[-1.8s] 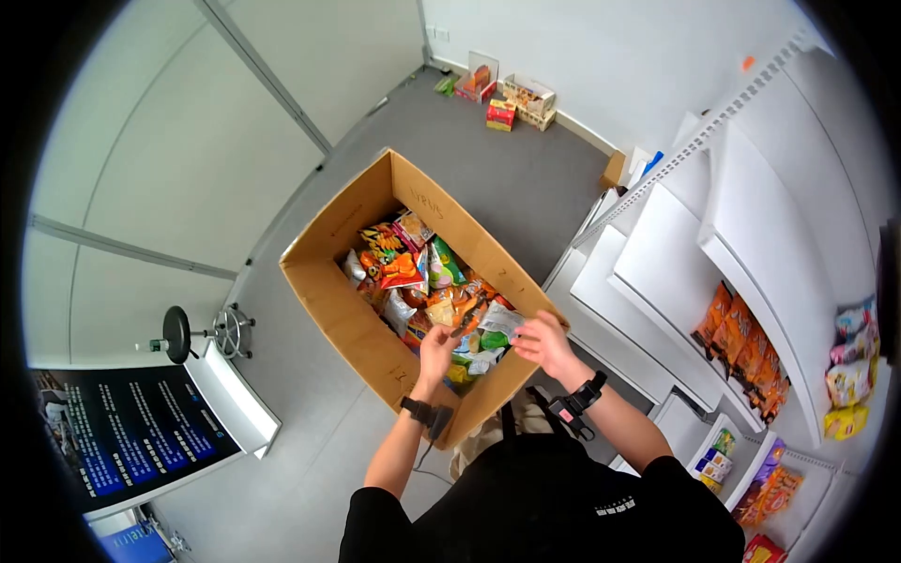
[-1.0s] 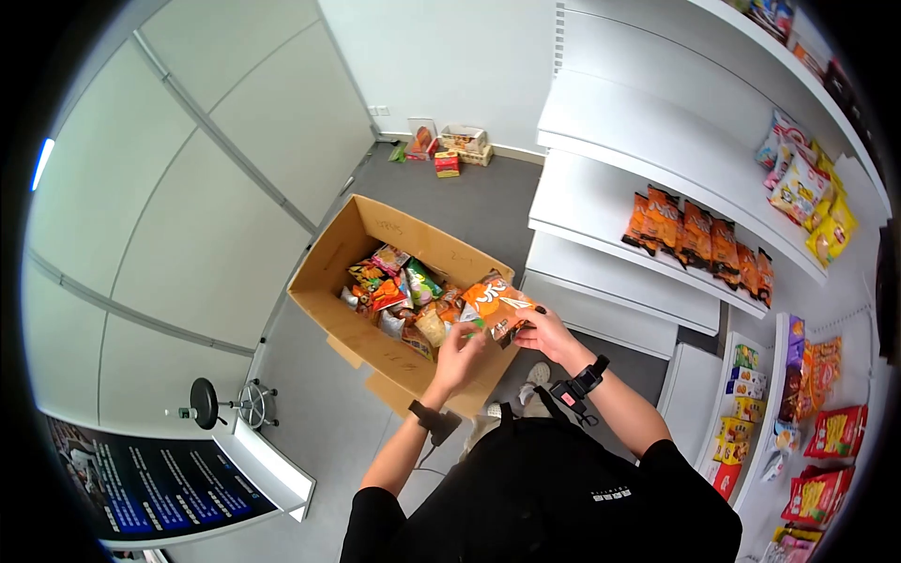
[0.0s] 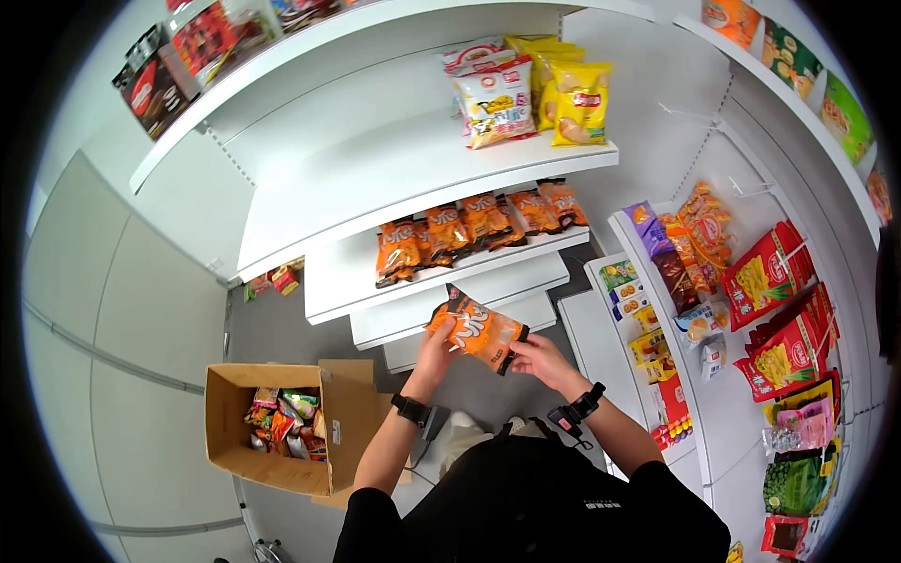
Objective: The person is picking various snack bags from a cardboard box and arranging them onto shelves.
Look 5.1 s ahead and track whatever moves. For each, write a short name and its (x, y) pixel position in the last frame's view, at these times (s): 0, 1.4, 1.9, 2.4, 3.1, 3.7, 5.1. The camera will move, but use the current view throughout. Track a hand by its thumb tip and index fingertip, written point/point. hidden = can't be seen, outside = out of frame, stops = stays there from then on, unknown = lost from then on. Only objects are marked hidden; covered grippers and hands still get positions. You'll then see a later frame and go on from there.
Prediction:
orange snack bag: (477, 331) (498, 224) stops
left hand: (450, 320)/(457, 317) (444, 252)/(455, 258) (437, 268)/(449, 272) (410, 339)/(422, 339) (326, 414)/(342, 412) (270, 462)/(282, 458) (323, 400)/(329, 401)
right hand: (514, 343)/(508, 344) (532, 216)/(528, 223) (544, 233)/(534, 243) (541, 282)/(529, 290) (421, 326)/(417, 336) (303, 372)/(314, 376) (290, 370)/(305, 369)

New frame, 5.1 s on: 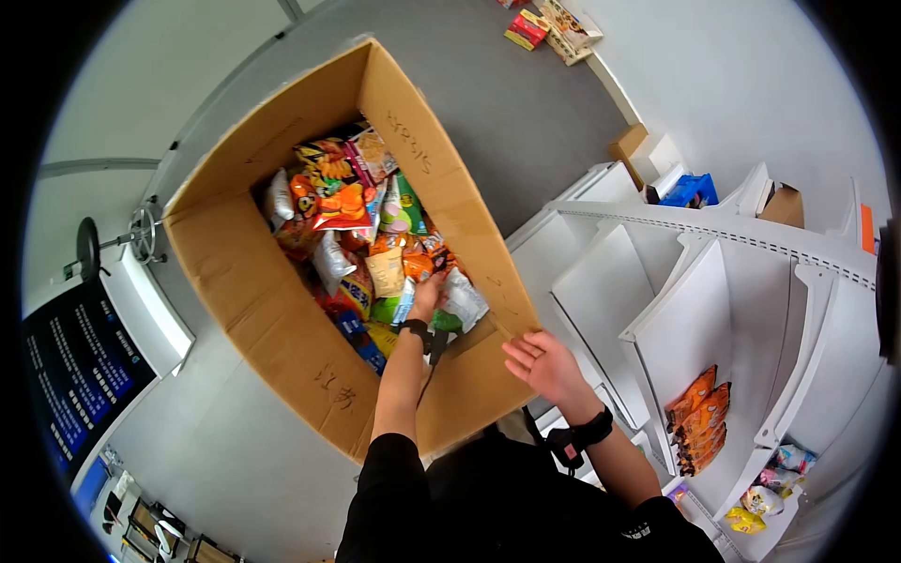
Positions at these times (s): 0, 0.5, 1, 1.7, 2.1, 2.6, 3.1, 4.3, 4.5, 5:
orange snack bag: (428, 256) (425, 255) (433, 273) (438, 489) (471, 536) (584, 562) (607, 558) (696, 500) (698, 482) (697, 475)
left hand: (442, 273)/(445, 278) (432, 259)/(438, 262) (422, 285)/(429, 289) (378, 496)/(382, 506) (420, 543)/(412, 549) outside/(571, 561) (599, 556)/(597, 548) (667, 502)/(659, 498) (668, 503)/(664, 495) (673, 503)/(670, 495)
right hand: (531, 339)/(529, 328) (531, 336)/(528, 327) (535, 337)/(528, 327) (507, 483)/(491, 443) (525, 531)/(507, 507) (604, 558)/(593, 550) outside/(602, 560) (683, 509)/(684, 503) (692, 486)/(692, 481) (695, 475)/(692, 468)

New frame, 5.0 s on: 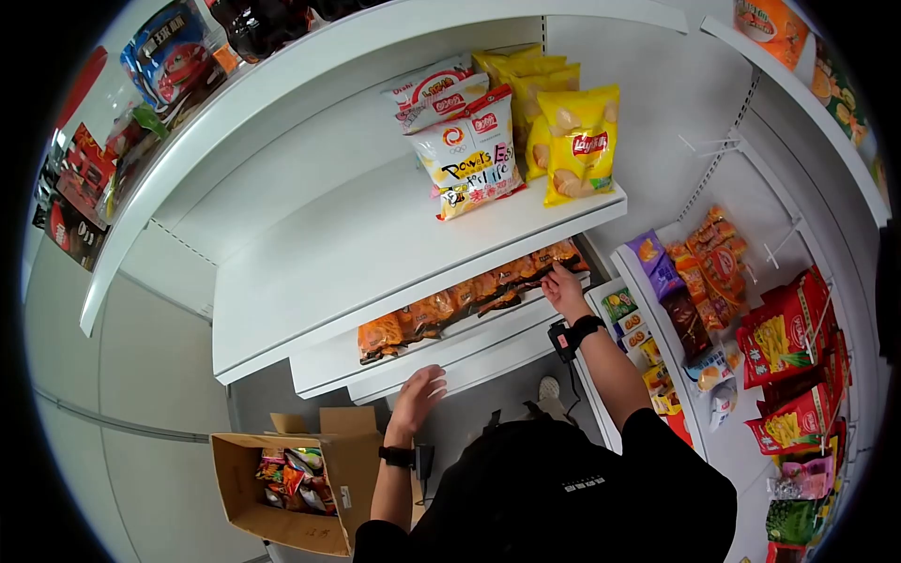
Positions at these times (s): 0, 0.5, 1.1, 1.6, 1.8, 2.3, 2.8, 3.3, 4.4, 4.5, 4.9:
orange snack bag: (559, 256) (557, 256) (560, 255) (552, 260) (551, 261) (541, 246) stops
left hand: (425, 375)/(436, 368) (419, 383)/(431, 377) (432, 378)/(444, 370) (455, 378)/(464, 369) (461, 376)/(469, 366) (451, 380)/(460, 372) (425, 402)/(437, 396) (412, 433)/(422, 429) (377, 555)/(387, 551) (367, 562)/(376, 557) outside
right hand: (554, 261)/(549, 265) (572, 272)/(565, 278) (561, 231)/(571, 227) (543, 239)/(552, 224) (543, 237)/(551, 223) (564, 235)/(566, 236) (590, 273)/(589, 279) (591, 346)/(578, 348) (492, 472)/(483, 472) (462, 479)/(455, 479) (360, 499)/(361, 500)

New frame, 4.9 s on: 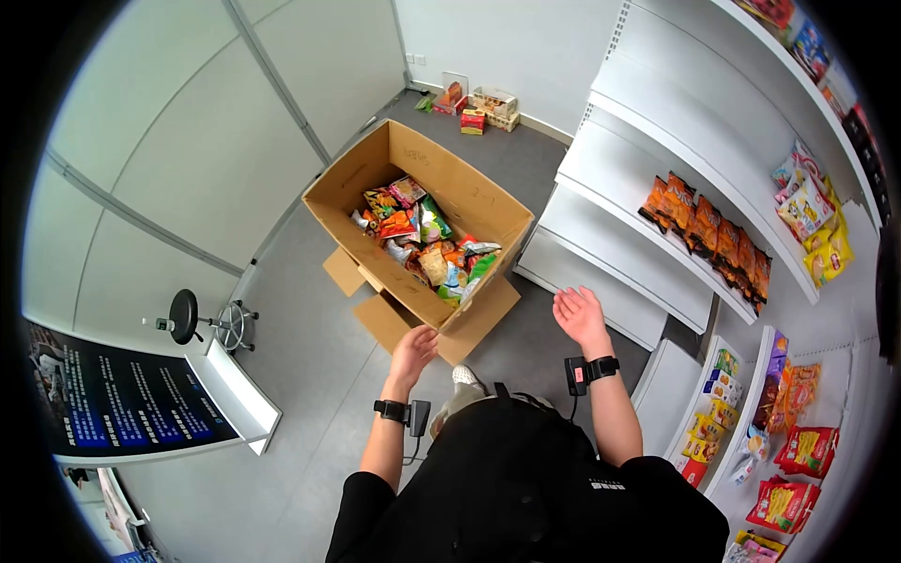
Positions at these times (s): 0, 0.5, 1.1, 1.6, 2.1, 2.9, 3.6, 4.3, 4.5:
white and blue snack bag: (453, 280) (453, 280) (453, 280) (453, 280) (455, 280) (439, 236) (494, 223) (622, 373) (640, 417)
left hand: (417, 328)/(429, 327) (390, 297)/(400, 296) (414, 245)/(422, 250) (451, 271)/(454, 281) (452, 282)/(454, 288) (428, 241)/(432, 244) (468, 250)/(468, 253) (597, 384)/(595, 390) (624, 420)/(620, 419)
right hand: (581, 287)/(568, 290) (536, 256)/(527, 262) (533, 195)/(531, 209) (520, 196)/(513, 213) (512, 190)/(512, 214) (517, 197)/(523, 212) (513, 257)/(506, 257) (621, 402)/(618, 394) (637, 447)/(635, 438)

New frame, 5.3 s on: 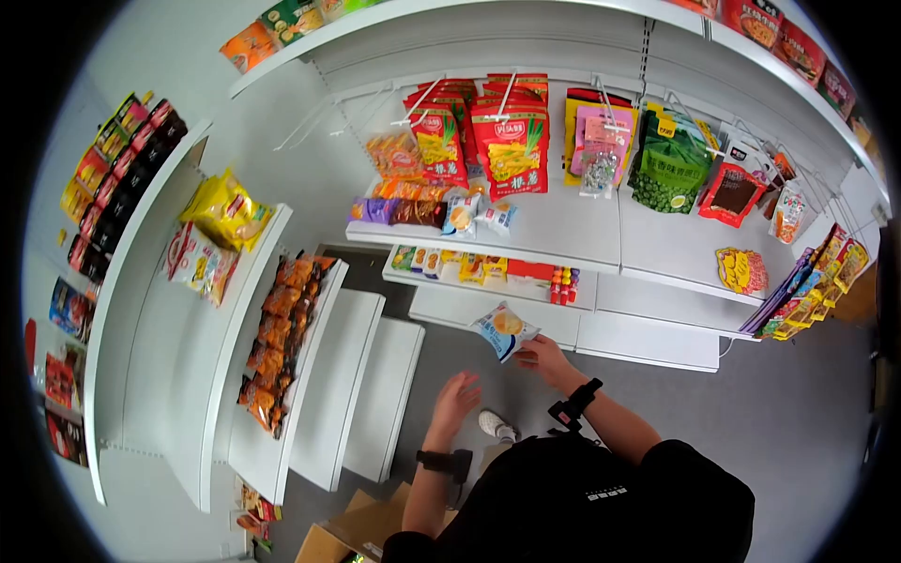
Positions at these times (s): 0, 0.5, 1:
white and blue snack bag: (504, 329) (540, 244) (527, 222)
left hand: (460, 378)/(468, 374) (425, 331)/(436, 330) (402, 319)/(412, 319)
right hand: (524, 342)/(520, 339) (544, 268)/(543, 266) (531, 240)/(529, 238)

